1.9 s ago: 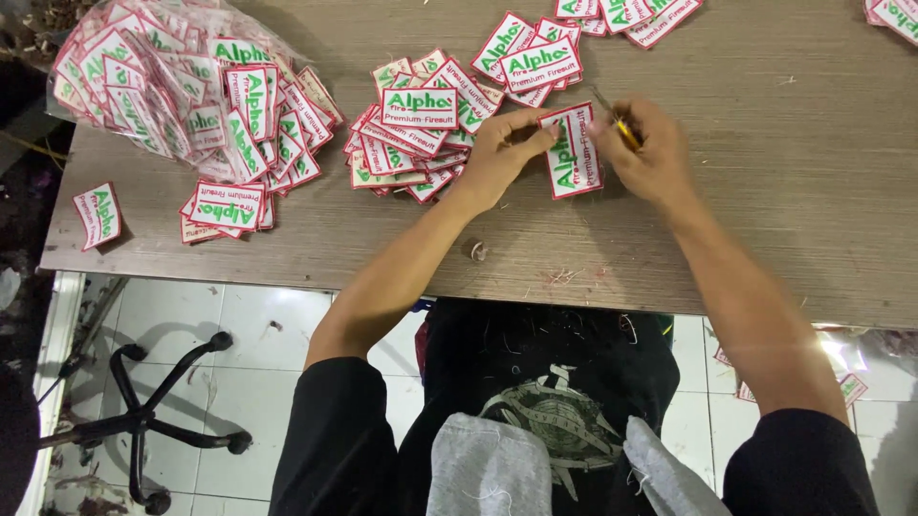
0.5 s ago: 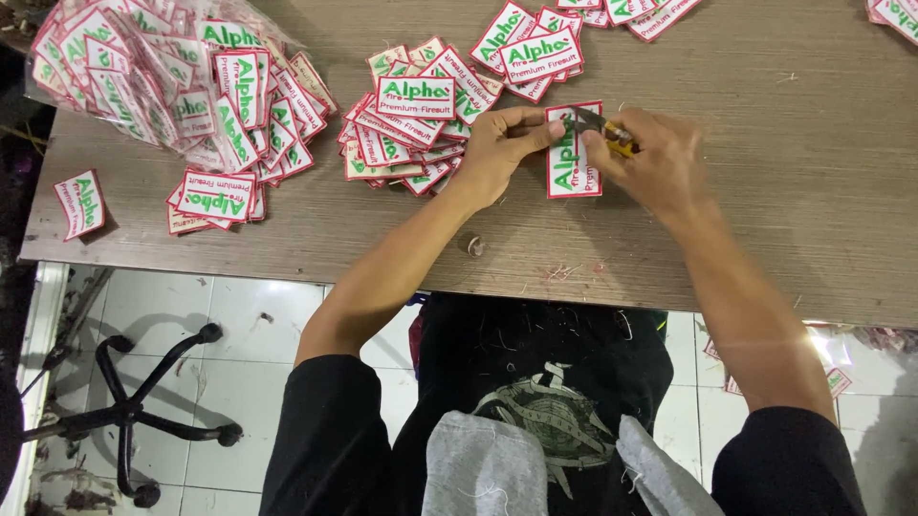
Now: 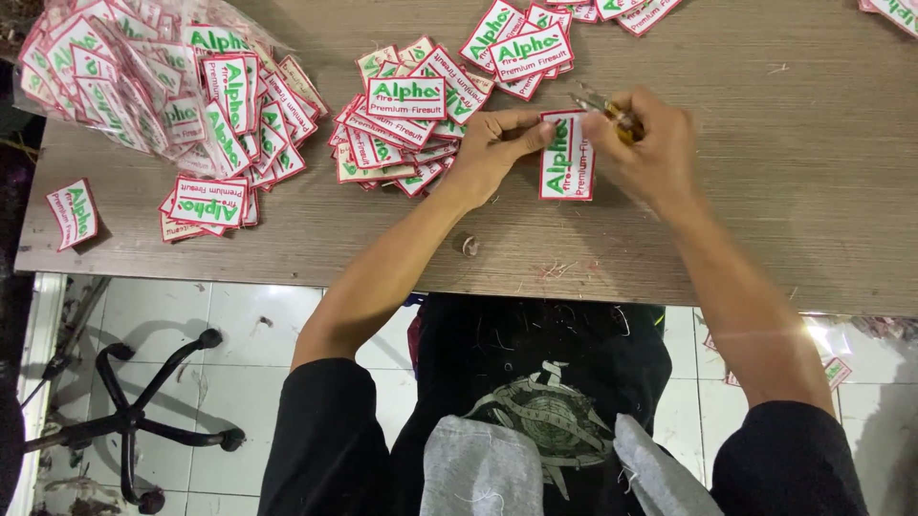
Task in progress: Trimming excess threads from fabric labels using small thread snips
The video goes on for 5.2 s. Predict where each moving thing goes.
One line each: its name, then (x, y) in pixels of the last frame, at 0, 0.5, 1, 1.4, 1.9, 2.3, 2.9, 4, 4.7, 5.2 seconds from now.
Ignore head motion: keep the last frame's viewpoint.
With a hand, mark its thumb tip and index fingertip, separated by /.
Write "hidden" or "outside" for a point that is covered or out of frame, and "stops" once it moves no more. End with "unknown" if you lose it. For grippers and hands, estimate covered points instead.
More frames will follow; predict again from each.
red-bordered white Alpha fabric label: (567, 155) (570, 129) (561, 134) (540, 119) (532, 118) (530, 117) (534, 120) (569, 107) (584, 196) (594, 213)
yellow-handled thread snips: (611, 115) (639, 94) (639, 97) (666, 84) (626, 120) (612, 116) (596, 107) (639, 116) (645, 222) (640, 256)
left hand: (554, 132)/(561, 123) (541, 106)/(567, 83) (567, 151)/(562, 158) (566, 130)/(541, 143) (556, 126)/(536, 140) (554, 127)/(546, 115) (558, 128)/(552, 119) (457, 58)/(474, 55) (559, 194)/(566, 187) (574, 237)/(593, 220)
right hand: (589, 114)/(607, 131) (608, 98)/(605, 129) (596, 111)/(597, 118) (635, 83)/(623, 105) (636, 103)/(628, 137) (593, 115)/(593, 149) (595, 102)/(593, 140) (605, 118)/(618, 142) (644, 229)/(638, 218) (615, 241)/(643, 236)

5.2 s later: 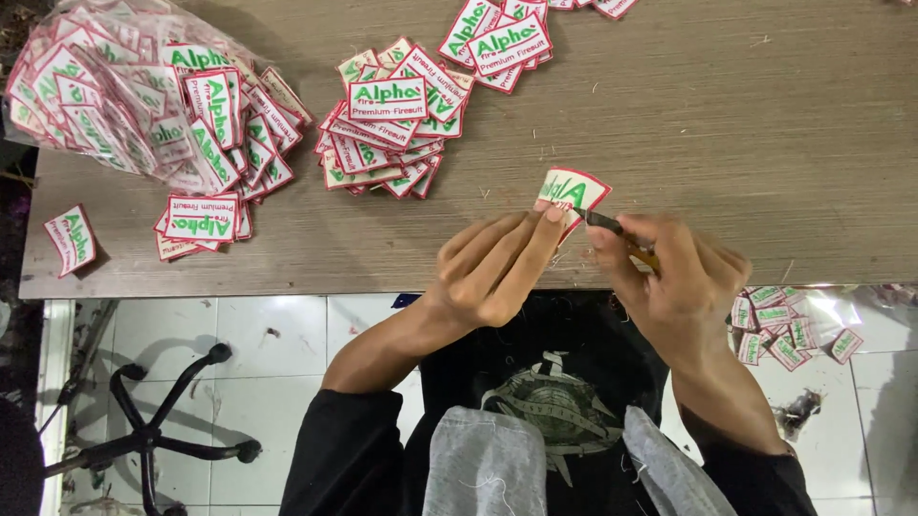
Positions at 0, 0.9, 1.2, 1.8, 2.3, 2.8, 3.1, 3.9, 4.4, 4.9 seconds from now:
red-bordered white Alpha fabric label: (569, 201) (616, 243) (597, 260) (584, 255) (586, 257) (606, 242) (599, 247) (570, 229) (565, 229) (573, 243)
yellow-handled thread snips: (624, 239) (692, 229) (661, 249) (633, 255) (623, 248) (688, 233) (677, 242) (638, 256) (608, 263) (610, 260)
left hand: (552, 225)/(569, 207) (424, 179)/(487, 196) (560, 236)/(581, 219) (570, 235)/(574, 224) (563, 245)/(574, 239) (442, 184)/(378, 125) (572, 250)/(583, 235) (552, 227)/(538, 191) (540, 227)/(527, 182) (544, 247)/(537, 189)
right hand: (599, 227)/(626, 220) (643, 209)/(656, 248) (611, 227)/(626, 252) (614, 252)/(646, 234) (611, 239)/(632, 237) (639, 212)/(633, 235) (631, 218)/(626, 236) (630, 263)/(645, 251) (589, 264)/(624, 254) (599, 274)/(633, 268)

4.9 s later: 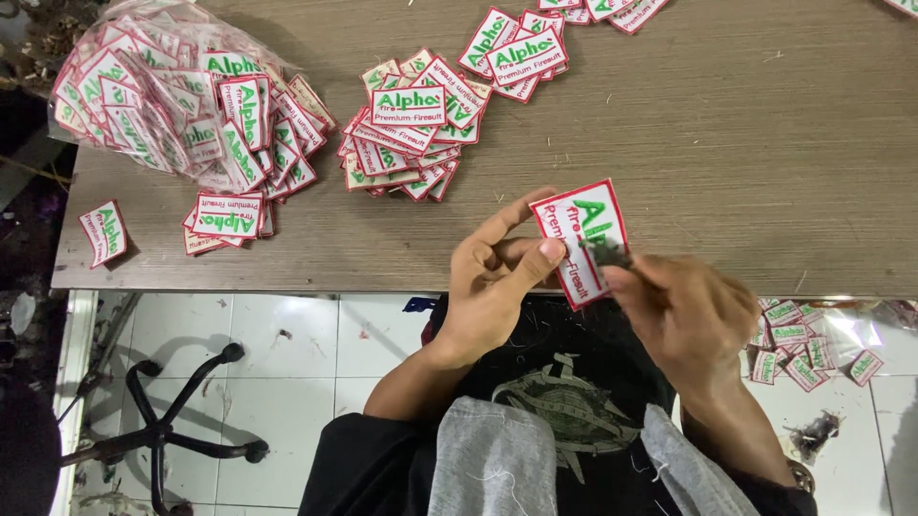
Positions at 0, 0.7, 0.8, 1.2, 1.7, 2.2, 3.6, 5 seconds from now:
red-bordered white Alpha fabric label: (584, 242) (599, 222) (584, 208) (576, 208) (587, 203) (590, 191) (541, 211) (535, 208)
yellow-handled thread snips: (620, 261) (660, 253) (657, 261) (635, 259) (634, 265) (621, 277) (631, 269) (623, 270)
left hand: (555, 245)/(549, 191) (603, 247)/(596, 276) (575, 242)/(583, 248) (572, 238)/(576, 234) (545, 228)/(579, 220) (565, 238)/(588, 215) (559, 247)/(550, 237) (556, 245)/(545, 240)
right hand: (609, 274)/(642, 270) (625, 239)/(628, 262) (636, 260)/(643, 243) (614, 261)/(650, 246) (612, 264)/(639, 248) (608, 244)/(597, 226) (609, 270)/(642, 260) (596, 273)/(634, 265)

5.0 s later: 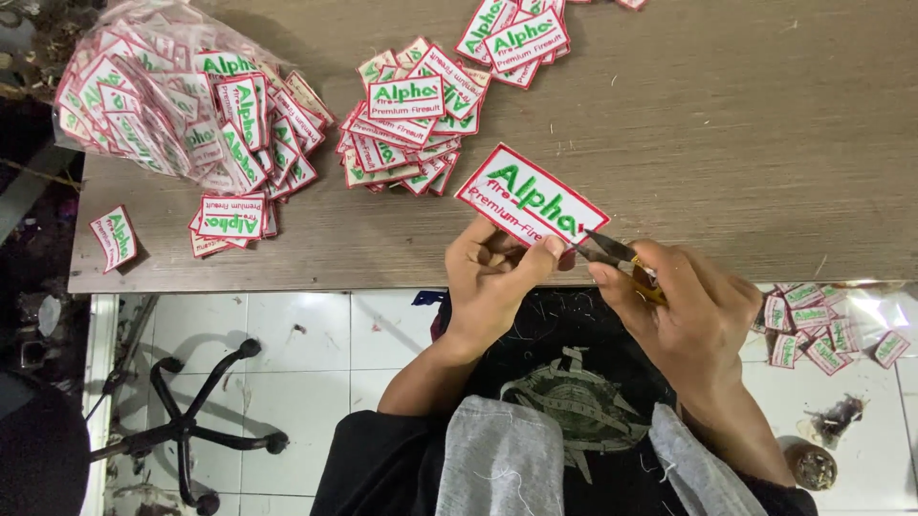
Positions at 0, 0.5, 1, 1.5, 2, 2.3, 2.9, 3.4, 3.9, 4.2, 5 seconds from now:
red-bordered white Alpha fabric label: (532, 202) (536, 207) (548, 209) (558, 226) (553, 224) (580, 209) (595, 272) (574, 287) (578, 295) (578, 293) (571, 309)
yellow-handled thread snips: (625, 264) (643, 261) (625, 259) (655, 252) (654, 252) (684, 247) (673, 250) (637, 263) (644, 272) (653, 274) (641, 280)
left hand: (555, 240)/(544, 235) (561, 240)/(559, 252) (567, 255)/(566, 244) (580, 270)/(572, 247) (560, 246)/(561, 268) (475, 249)/(533, 204) (574, 252)/(571, 260) (569, 248)/(579, 259) (573, 255)/(586, 259) (572, 253)/(577, 268) (575, 270)/(586, 271)
right hand: (598, 268)/(637, 258) (622, 276)/(641, 255) (610, 279)/(650, 277) (593, 292)/(629, 255) (601, 251)/(603, 258) (620, 239)/(624, 255) (616, 242)/(614, 249) (606, 271)/(653, 251) (611, 281)/(660, 260) (625, 289)/(674, 268) (610, 300)/(661, 270)

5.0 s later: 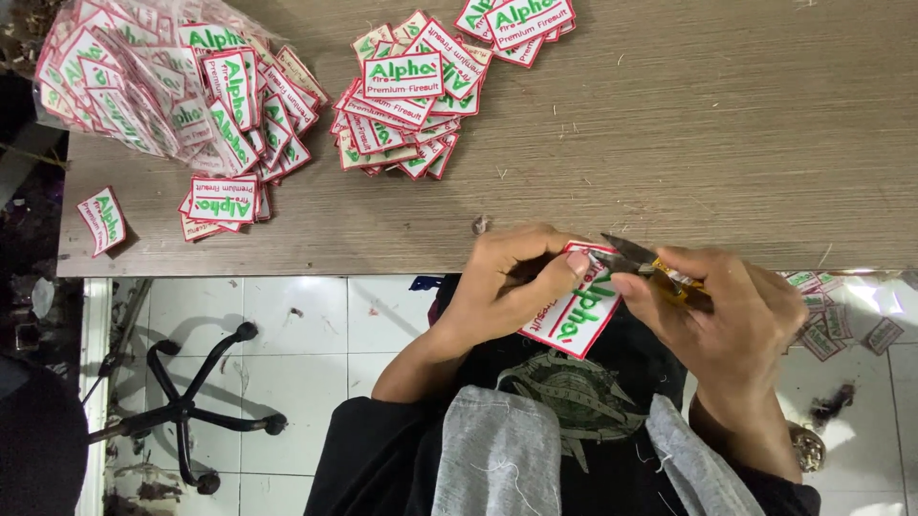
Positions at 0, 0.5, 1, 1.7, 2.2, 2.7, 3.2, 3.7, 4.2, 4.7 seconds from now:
red-bordered white Alpha fabric label: (575, 298) (580, 303) (579, 305) (592, 296) (606, 287) (614, 275) (604, 273) (602, 264) (603, 270) (605, 274)
yellow-handled thread snips: (648, 268) (655, 272) (631, 269) (645, 273) (659, 263) (653, 268) (642, 267) (711, 315) (650, 270) (648, 272)
left hand: (580, 258)/(592, 259) (584, 259)/(585, 270) (576, 255)/(541, 292) (586, 257)/(569, 289) (581, 267)/(598, 257) (580, 251)/(563, 183) (579, 250)/(562, 191) (584, 234)/(570, 193) (583, 240)/(564, 192) (584, 278)/(560, 177)
right hand: (616, 289)/(669, 258) (627, 278)/(679, 266) (618, 280)/(663, 276) (622, 283)/(665, 269) (634, 282)/(671, 258) (620, 277)/(674, 260) (644, 276)/(672, 263) (714, 309)/(685, 325) (617, 268)/(661, 259) (617, 274)/(659, 259)

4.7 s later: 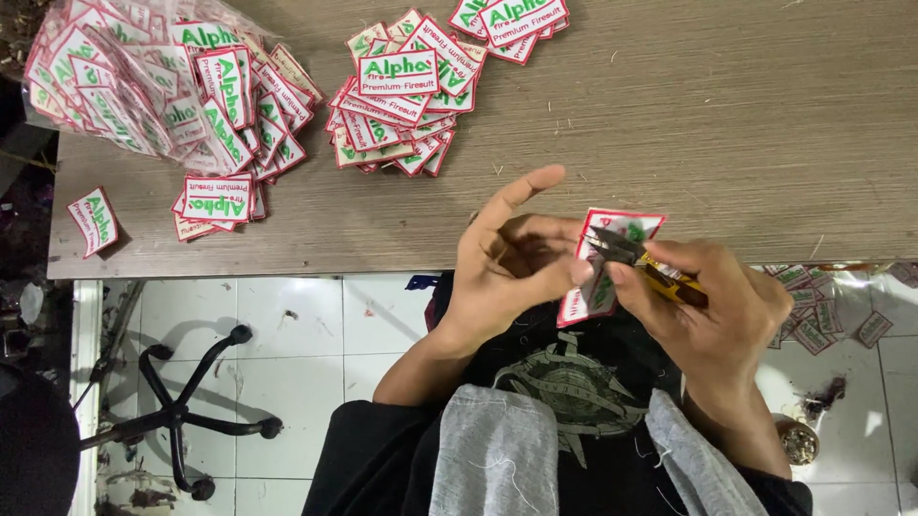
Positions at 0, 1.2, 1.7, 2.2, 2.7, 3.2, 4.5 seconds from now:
yellow-handled thread snips: (647, 265) (683, 254) (646, 247) (640, 251) (651, 262) (650, 260) (665, 269)
left hand: (584, 270)/(559, 171) (591, 253)/(603, 231) (575, 232)/(588, 206) (578, 240)/(588, 223) (575, 239)/(583, 224) (579, 237)/(587, 234) (599, 266)/(599, 241)
right hand: (616, 267)/(657, 252) (628, 242)/(652, 284) (620, 253)/(666, 250) (619, 251)/(656, 272) (622, 263)/(671, 266) (626, 253)/(670, 261) (623, 266)/(634, 255)

